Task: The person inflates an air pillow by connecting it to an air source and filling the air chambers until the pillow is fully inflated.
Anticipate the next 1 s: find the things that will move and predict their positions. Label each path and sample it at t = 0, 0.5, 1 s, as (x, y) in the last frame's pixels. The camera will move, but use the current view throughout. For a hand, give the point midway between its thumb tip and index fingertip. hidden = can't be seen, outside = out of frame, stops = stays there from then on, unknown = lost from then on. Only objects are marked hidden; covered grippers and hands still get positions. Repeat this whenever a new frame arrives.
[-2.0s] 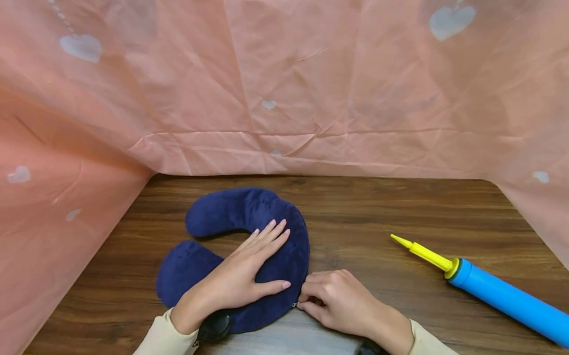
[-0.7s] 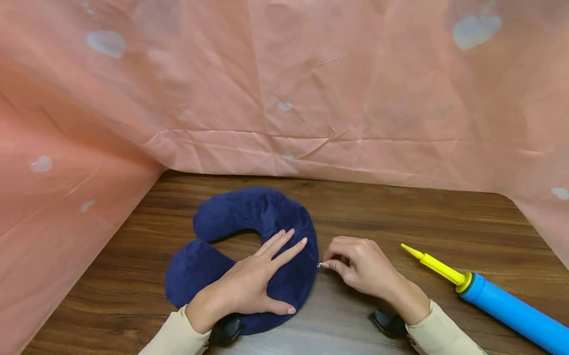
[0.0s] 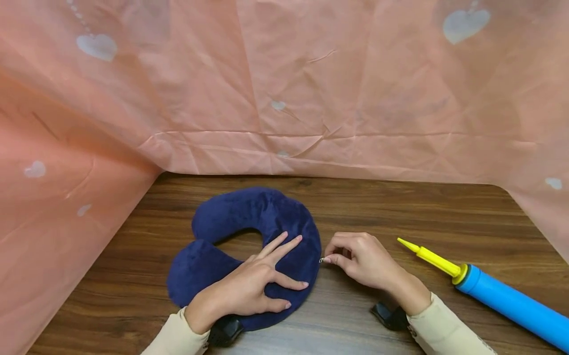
left hand: (305, 295) (301, 304) (301, 307)
right hand: (331, 259) (329, 240) (329, 228)

